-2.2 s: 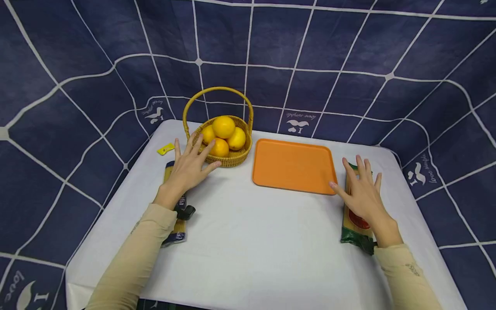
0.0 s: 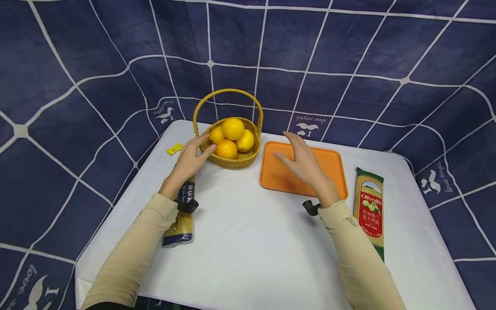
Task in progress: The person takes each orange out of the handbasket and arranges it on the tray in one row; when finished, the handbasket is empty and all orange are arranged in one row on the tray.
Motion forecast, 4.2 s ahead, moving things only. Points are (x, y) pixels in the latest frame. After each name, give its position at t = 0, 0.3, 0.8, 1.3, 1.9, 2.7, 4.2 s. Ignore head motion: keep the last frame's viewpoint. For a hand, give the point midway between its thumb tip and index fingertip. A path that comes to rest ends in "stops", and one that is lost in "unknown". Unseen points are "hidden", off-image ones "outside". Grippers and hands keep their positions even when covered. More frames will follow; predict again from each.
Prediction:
round yellow-orange orange: (233, 128) (233, 128) (233, 128) (233, 128) (233, 129) (244, 128) (277, 147)
left hand: (208, 139) (196, 141) (194, 134) (198, 134) stops
right hand: (277, 141) (266, 138) (250, 135) (238, 125) (230, 126) (241, 124) (276, 147)

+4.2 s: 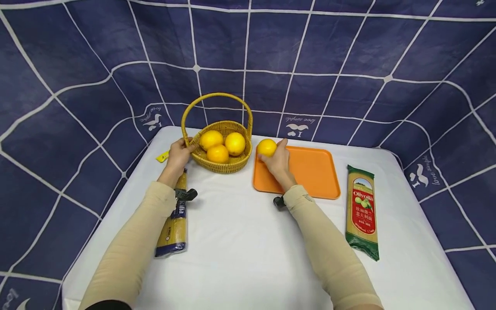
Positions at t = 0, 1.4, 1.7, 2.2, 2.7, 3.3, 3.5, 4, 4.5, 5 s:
deep-colored orange: (218, 154) (218, 154) (218, 154) (218, 154) (217, 153) (215, 152) (215, 152) (218, 148) (238, 137) (277, 135)
right hand: (266, 149) (254, 137) (239, 140) (220, 147) (214, 149) (210, 149) (210, 150) (212, 144) (233, 132) (274, 126)

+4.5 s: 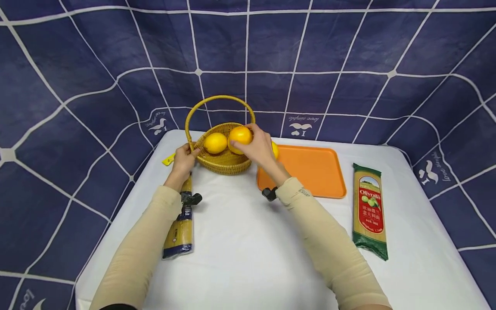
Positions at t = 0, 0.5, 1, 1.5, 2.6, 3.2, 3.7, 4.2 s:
deep-colored orange: (240, 138) (279, 135) (289, 146) (288, 150) stops
right hand: (235, 133) (276, 126) (288, 139) (289, 145) (278, 134) (252, 140) (237, 140) (231, 137)

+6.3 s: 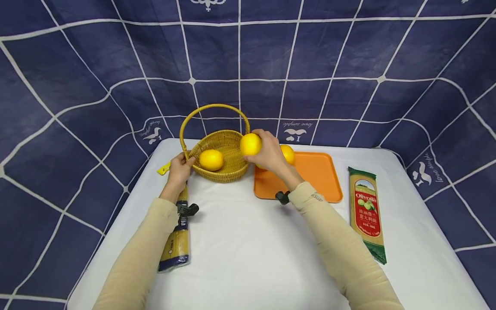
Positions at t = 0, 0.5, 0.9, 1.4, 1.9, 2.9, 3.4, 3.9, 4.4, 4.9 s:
yellowish orange: (250, 145) (283, 140) (299, 141) (305, 150) (303, 156) stops
right hand: (245, 144) (278, 137) (296, 139) (304, 147) (301, 152) (303, 153) (302, 153) (298, 147) (276, 143) (248, 147)

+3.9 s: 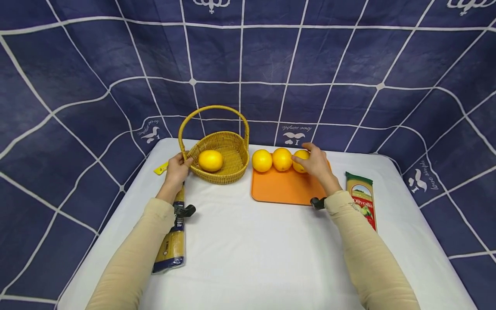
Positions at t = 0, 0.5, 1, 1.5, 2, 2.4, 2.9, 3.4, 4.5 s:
oval yellowish orange: (211, 160) (211, 160) (211, 160) (211, 160) (211, 160) (207, 160) (212, 159) (217, 157) (282, 151)
right hand: (296, 150) (275, 146) (248, 149) (229, 156) (215, 159) (202, 158) (208, 159) (211, 155) (278, 149)

